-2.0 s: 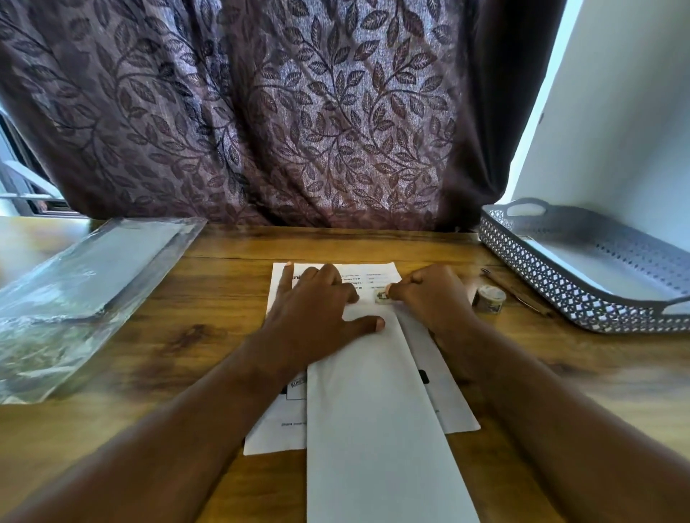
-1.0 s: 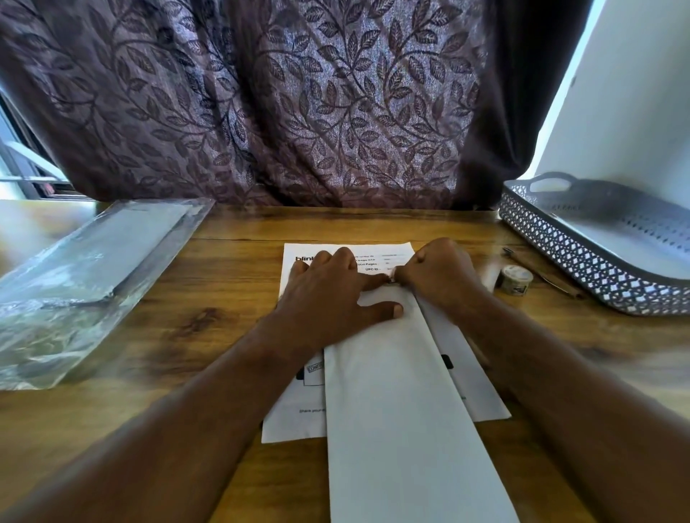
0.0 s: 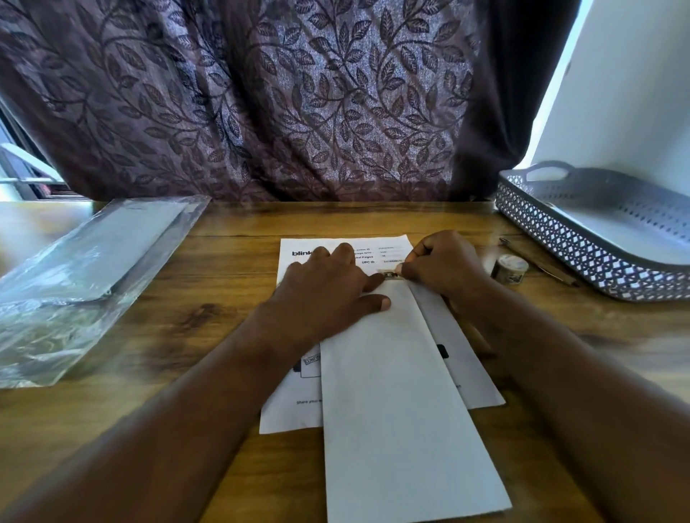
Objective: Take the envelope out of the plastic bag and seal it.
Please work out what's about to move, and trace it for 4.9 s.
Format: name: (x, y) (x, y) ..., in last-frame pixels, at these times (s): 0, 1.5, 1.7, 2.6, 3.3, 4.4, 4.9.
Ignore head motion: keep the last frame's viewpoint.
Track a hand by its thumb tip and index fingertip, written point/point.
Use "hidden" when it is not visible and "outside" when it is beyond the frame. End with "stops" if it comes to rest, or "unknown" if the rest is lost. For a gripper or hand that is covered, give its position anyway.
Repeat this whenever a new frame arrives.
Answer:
long white envelope: (394, 377) (394, 377) (394, 377) (394, 377) (407, 354) (344, 237) (362, 224)
small stamp sticker: (391, 275) (391, 276) (389, 269) (389, 269) (404, 242) (338, 167) (321, 166)
left hand: (387, 296)/(379, 271) (392, 302)/(378, 277) (391, 304)/(368, 280) (389, 306)/(370, 231) (365, 244)/(348, 210) (324, 226)/(326, 214) (329, 214)/(342, 217)
right hand: (396, 269)/(406, 270) (396, 271)/(407, 264) (410, 268)/(408, 267) (388, 259)/(393, 267) (400, 238)/(399, 245) (378, 276)/(372, 268) (419, 246)/(414, 243)

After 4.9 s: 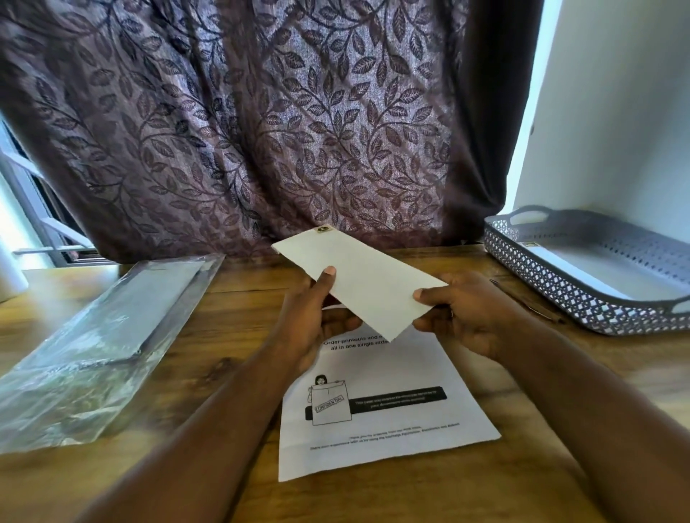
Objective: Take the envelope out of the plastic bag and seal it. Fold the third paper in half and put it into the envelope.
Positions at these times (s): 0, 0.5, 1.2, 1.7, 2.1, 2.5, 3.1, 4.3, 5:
long white envelope: (361, 278) (551, 222) (614, 260) (580, 267) (575, 268) stops
small stamp sticker: (323, 229) (511, 166) (530, 209) (541, 232) (537, 238) stops
printed paper sheet: (372, 372) (372, 372) (372, 372) (372, 372) (372, 372) (372, 372) (361, 355) (368, 353) (370, 365)
left hand: (332, 271)/(344, 272) (451, 306)/(463, 316) (622, 380)/(626, 378) (622, 375)/(625, 374) (620, 375)/(624, 373) (512, 330)/(527, 330) (293, 308)/(269, 287) (306, 292)/(309, 286) (279, 287)/(300, 295)
right hand: (413, 295)/(409, 292) (631, 256)/(622, 239) (681, 259)/(670, 258) (647, 268)/(641, 274) (644, 263)/(634, 266) (490, 283)/(482, 282) (389, 308)/(390, 295) (419, 276)/(415, 271) (427, 279)/(409, 289)

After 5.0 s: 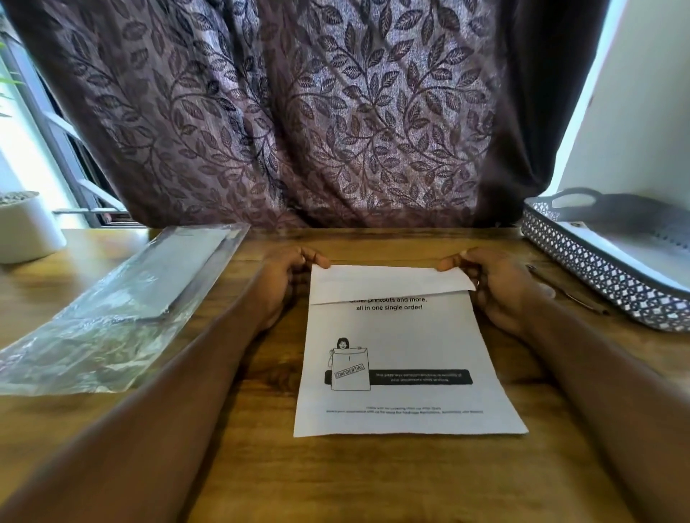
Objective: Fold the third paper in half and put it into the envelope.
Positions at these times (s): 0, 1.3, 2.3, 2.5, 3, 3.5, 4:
printed paper sheet: (395, 343) (389, 352) (347, 357) (362, 346) (383, 337) (387, 329) (384, 309)
left hand: (305, 259)/(326, 268) (340, 271)/(343, 270) (379, 271)/(381, 276) (358, 265)/(359, 270) (326, 266)/(319, 270) (326, 256)/(331, 259) (331, 271)/(335, 260)
right hand: (460, 260)/(440, 269) (427, 279)/(428, 288) (399, 278)/(400, 278) (419, 271)/(421, 272) (441, 269)/(442, 271) (449, 262)/(446, 264) (451, 254)/(447, 252)

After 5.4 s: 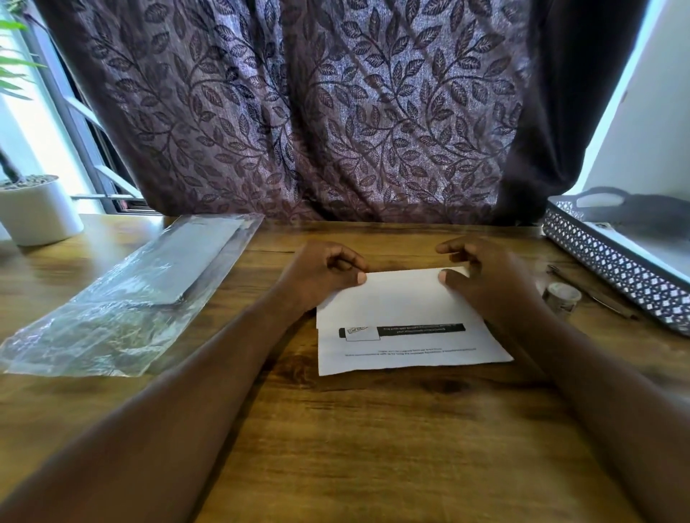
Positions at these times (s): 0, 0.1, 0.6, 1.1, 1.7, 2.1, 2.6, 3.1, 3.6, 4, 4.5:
printed paper sheet: (404, 318) (410, 324) (392, 320) (363, 325) (404, 302) (403, 284) (388, 249) (401, 244) (425, 233) (474, 236) (424, 245)
left hand: (364, 281)/(363, 269) (374, 283)/(376, 269) (358, 272)/(368, 261) (402, 272)/(401, 273) (336, 255)/(334, 260) (352, 257)/(362, 249) (334, 246)/(343, 238) (318, 214)/(351, 228) (372, 251)/(374, 238) (407, 262)/(411, 245) (374, 264)/(378, 247)
right hand: (443, 271)/(439, 251) (425, 273)/(417, 257) (432, 281)/(442, 292) (404, 276)/(405, 279) (458, 259)/(457, 263) (467, 244)/(465, 255) (456, 270)/(445, 253) (449, 259)/(445, 251) (438, 249)/(424, 243) (426, 250)/(418, 238) (459, 235)/(445, 230)

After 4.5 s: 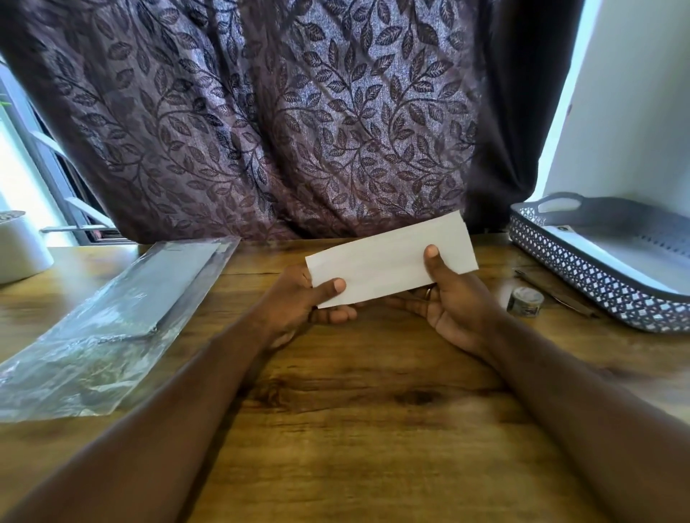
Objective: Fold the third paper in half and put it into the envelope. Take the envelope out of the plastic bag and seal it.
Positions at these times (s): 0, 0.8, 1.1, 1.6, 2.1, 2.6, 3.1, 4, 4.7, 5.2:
printed paper sheet: (392, 260) (361, 253) (331, 248) (348, 255) (351, 257) (361, 265) (381, 289) (379, 300) stops
left hand: (345, 282)/(349, 265) (310, 251)/(319, 251) (393, 274)/(387, 264) (331, 254)/(324, 240) (290, 242)/(299, 248) (301, 260)/(309, 254) (330, 295)/(320, 261) (351, 307)/(359, 290) (301, 303)/(301, 289) (173, 355)/(175, 318)
right hand: (424, 248)/(412, 244) (413, 273)/(402, 272) (389, 276)/(379, 288) (396, 279)/(387, 279) (399, 280)/(388, 277) (420, 270)/(403, 265) (433, 274)/(439, 249) (380, 309)/(368, 290) (423, 288)/(421, 273) (299, 337)/(294, 316)

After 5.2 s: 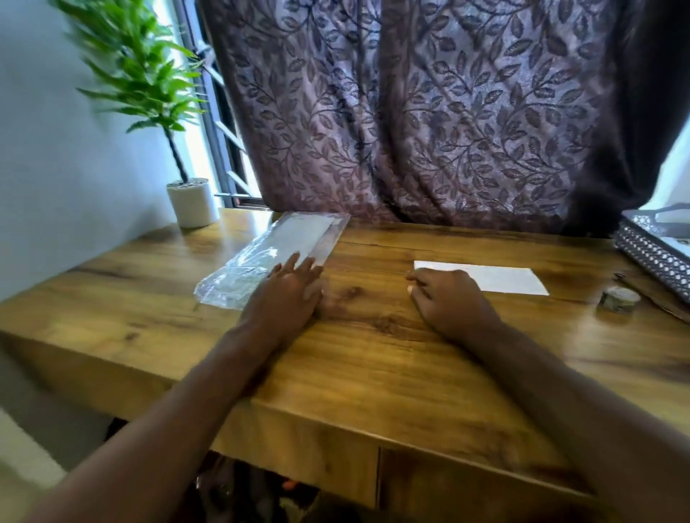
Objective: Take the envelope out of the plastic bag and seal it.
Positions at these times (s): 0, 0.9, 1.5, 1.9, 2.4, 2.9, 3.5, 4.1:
long white envelope: (291, 245) (291, 245) (281, 239) (276, 241) (261, 239) (267, 208) (386, 202) (435, 258)
left hand: (320, 285)/(320, 262) (232, 294)/(194, 262) (225, 290)/(185, 259) (228, 294)/(175, 262) (225, 283)/(165, 261) (241, 288)/(178, 261) (347, 204)/(382, 202) (399, 237)/(403, 223)
right hand: (409, 289)/(405, 275) (242, 295)/(255, 275) (235, 279)/(234, 271) (232, 285)/(240, 280) (202, 245)/(210, 248) (246, 116)/(257, 124) (384, 160)/(398, 171) (502, 216)/(515, 202)

